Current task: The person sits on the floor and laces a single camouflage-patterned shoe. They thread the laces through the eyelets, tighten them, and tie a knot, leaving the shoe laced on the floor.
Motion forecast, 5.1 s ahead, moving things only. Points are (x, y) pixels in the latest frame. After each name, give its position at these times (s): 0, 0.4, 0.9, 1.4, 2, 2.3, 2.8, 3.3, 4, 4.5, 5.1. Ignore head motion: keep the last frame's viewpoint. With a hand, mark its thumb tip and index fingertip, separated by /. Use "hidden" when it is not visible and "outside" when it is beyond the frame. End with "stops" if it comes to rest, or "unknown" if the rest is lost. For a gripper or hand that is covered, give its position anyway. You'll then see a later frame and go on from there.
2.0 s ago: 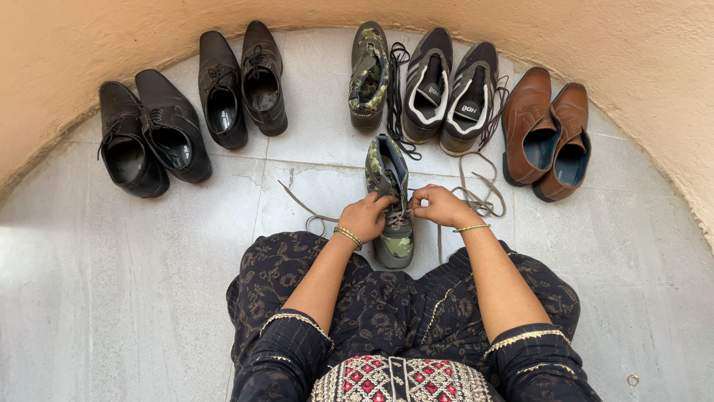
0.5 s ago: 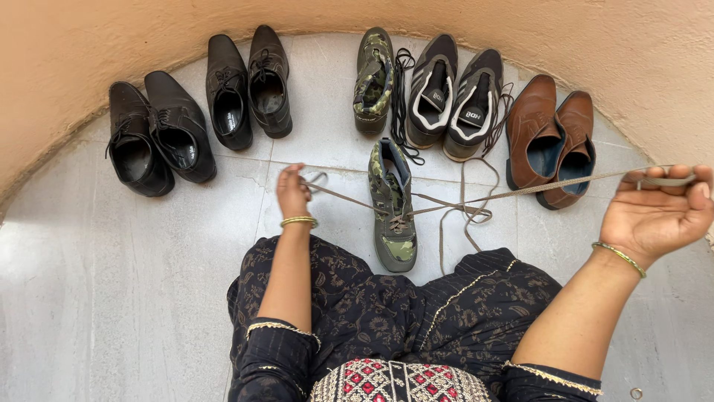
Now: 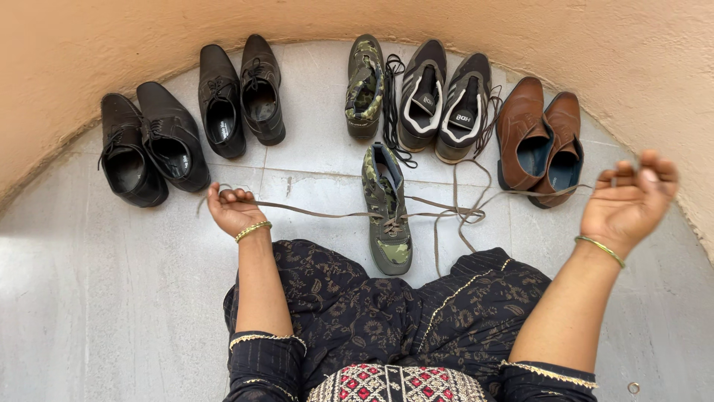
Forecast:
grey-brown shoelace: (392, 219) (393, 220) (402, 214) (418, 214) (409, 218) (382, 220) (381, 221) (382, 219) (376, 212) (371, 209) (388, 222)
left hand: (210, 187)/(218, 186) (332, 190)/(335, 193) (390, 213)/(371, 219) (382, 213)/(370, 217) (374, 211)/(370, 214) (374, 213)/(371, 212) (376, 215)/(372, 212) (379, 221)/(375, 214) (322, 184)/(330, 189) (280, 177)/(288, 179) (378, 232)/(370, 234)
right hand: (639, 171)/(661, 162) (412, 207)/(424, 203) (462, 160)/(471, 146) (678, 179)/(683, 168) (525, 161)/(523, 155) (386, 210)/(385, 207) (386, 214)/(388, 212) (385, 213)/(388, 210) (394, 220)/(389, 209) (399, 217)/(390, 211) (396, 210)/(392, 208)

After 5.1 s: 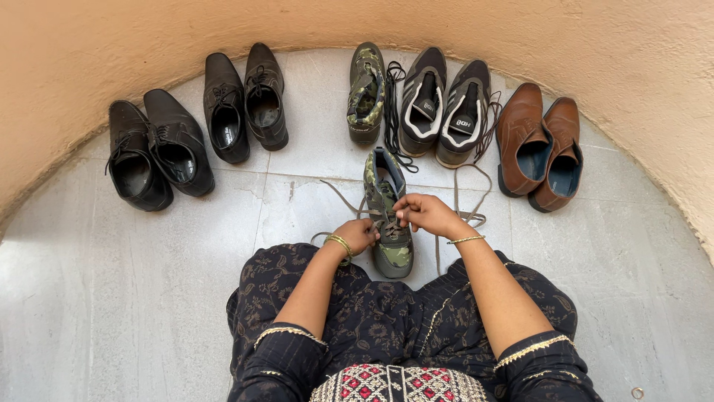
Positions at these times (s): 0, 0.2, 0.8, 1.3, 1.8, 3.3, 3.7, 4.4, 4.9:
left hand: (380, 235)/(373, 237) (386, 238)/(384, 245) (361, 226)/(373, 227) (346, 199)/(354, 202) (369, 207)/(376, 212) (385, 210)/(385, 201) (385, 216)/(390, 210) (390, 222)/(398, 215) (394, 220)/(394, 218)
right hand: (398, 213)/(394, 211) (413, 208)/(410, 213) (400, 232)/(399, 239) (399, 236)/(392, 240) (390, 239)/(389, 242) (396, 211)/(395, 203) (392, 211)/(409, 213) (403, 212)/(408, 217) (407, 218)/(405, 217)

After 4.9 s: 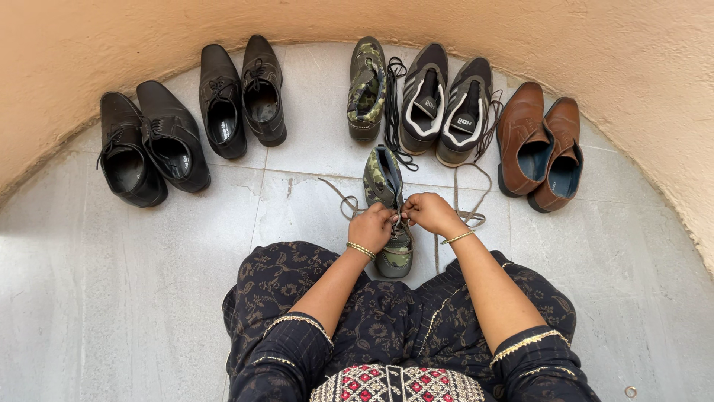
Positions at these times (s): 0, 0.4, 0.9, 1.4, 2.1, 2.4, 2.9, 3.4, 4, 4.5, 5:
grey-brown shoelace: (398, 222) (409, 212) (402, 222) (412, 215) (394, 218) (390, 215) (393, 218) (398, 220) (392, 211) (382, 189) (378, 183)
left hand: (395, 217)/(395, 215) (386, 213)/(384, 216) (378, 217)/(389, 207) (379, 212)/(384, 206) (352, 205)/(348, 210) (296, 199)/(295, 204) (338, 205)/(334, 193) (385, 216)/(379, 216) (374, 205)/(370, 203) (301, 168)/(301, 166) (266, 137)/(271, 132)
right hand: (408, 215)/(405, 214) (519, 173)/(519, 173) (411, 212)/(415, 209) (477, 180)/(486, 170) (411, 212)/(417, 211) (411, 211)/(419, 214) (411, 215)/(415, 209) (412, 212)/(415, 209) (417, 202)/(415, 200) (495, 152)/(494, 153) (577, 179)/(562, 167)

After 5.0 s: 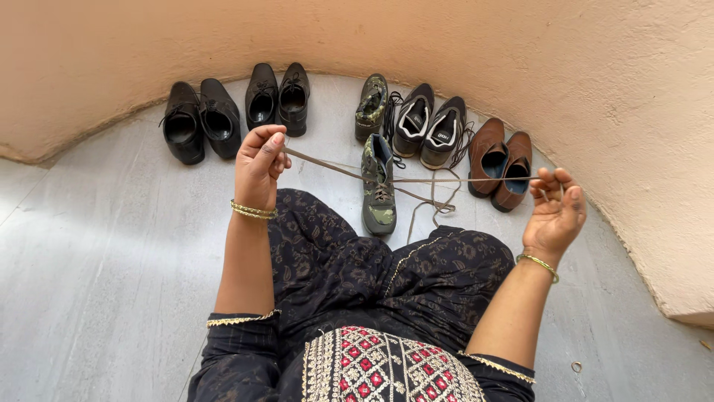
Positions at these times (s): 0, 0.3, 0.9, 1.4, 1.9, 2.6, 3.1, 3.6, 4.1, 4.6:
camouflage shoe: (378, 186) (378, 186) (378, 186) (365, 205) (362, 211) (366, 207) (368, 206) (372, 209) stops
grey-brown shoelace: (383, 184) (379, 184) (376, 202) (380, 221) (384, 232) (377, 225) (376, 221) (377, 222) (376, 221) (382, 224)
left hand: (277, 136)/(283, 131) (309, 151)/(314, 144) (338, 248)/(339, 241) (371, 210)/(362, 196) (389, 219)/(365, 201) (370, 207)/(365, 195) (371, 207)/(365, 195) (366, 206)/(371, 198) (368, 207)/(371, 200) (362, 206)/(357, 209)
right hand: (572, 187)/(558, 175) (535, 193)/(534, 167) (440, 186)/(438, 176) (383, 209)/(384, 204) (390, 203)/(392, 198) (381, 205)/(380, 199) (380, 205)/(378, 201) (384, 206)/(376, 200) (381, 202)/(379, 202) (383, 195)/(376, 187)

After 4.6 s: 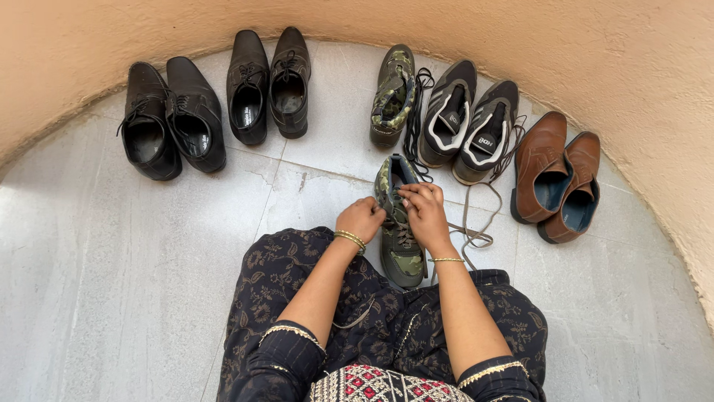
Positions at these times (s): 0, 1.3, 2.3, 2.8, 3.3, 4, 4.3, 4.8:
grey-brown shoelace: (399, 231) (380, 223) (371, 217) (370, 218) (372, 216) (412, 214) (413, 215) (400, 224)
left hand: (381, 210)/(375, 212) (353, 212)/(351, 205) (354, 192)/(354, 189) (359, 194)/(359, 192) (367, 196)/(366, 194) (393, 222)/(397, 207) (394, 226)/(396, 209) (391, 209)/(395, 200)
right hand: (405, 202)/(399, 193) (412, 201)/(405, 190) (363, 326)/(358, 300) (381, 257)/(379, 259) (358, 287)/(357, 284) (604, 200)/(590, 199) (583, 192)/(571, 192) (413, 221)/(405, 221)

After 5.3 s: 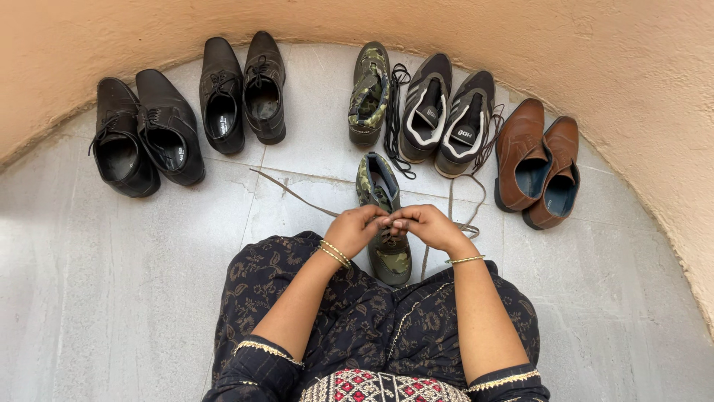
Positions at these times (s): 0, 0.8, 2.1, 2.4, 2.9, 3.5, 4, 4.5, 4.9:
grey-brown shoelace: (388, 228) (390, 226) (398, 233) (398, 232) (398, 233) (398, 232) (399, 229) (399, 224) (412, 212)
left hand: (387, 221)/(383, 218) (387, 216)/(383, 213) (384, 218)/(379, 216) (385, 220)/(380, 218) (386, 217)/(382, 215) (387, 213)/(382, 209) (388, 218)/(383, 212) (380, 214)/(386, 195) (365, 209)/(370, 204)
right hand: (395, 223)/(387, 222) (397, 210)/(394, 202) (406, 201)/(400, 203) (405, 201)/(399, 204) (402, 201)/(399, 205) (403, 212)/(398, 205) (403, 213)/(399, 209) (429, 194)/(428, 194) (555, 195)/(556, 195)

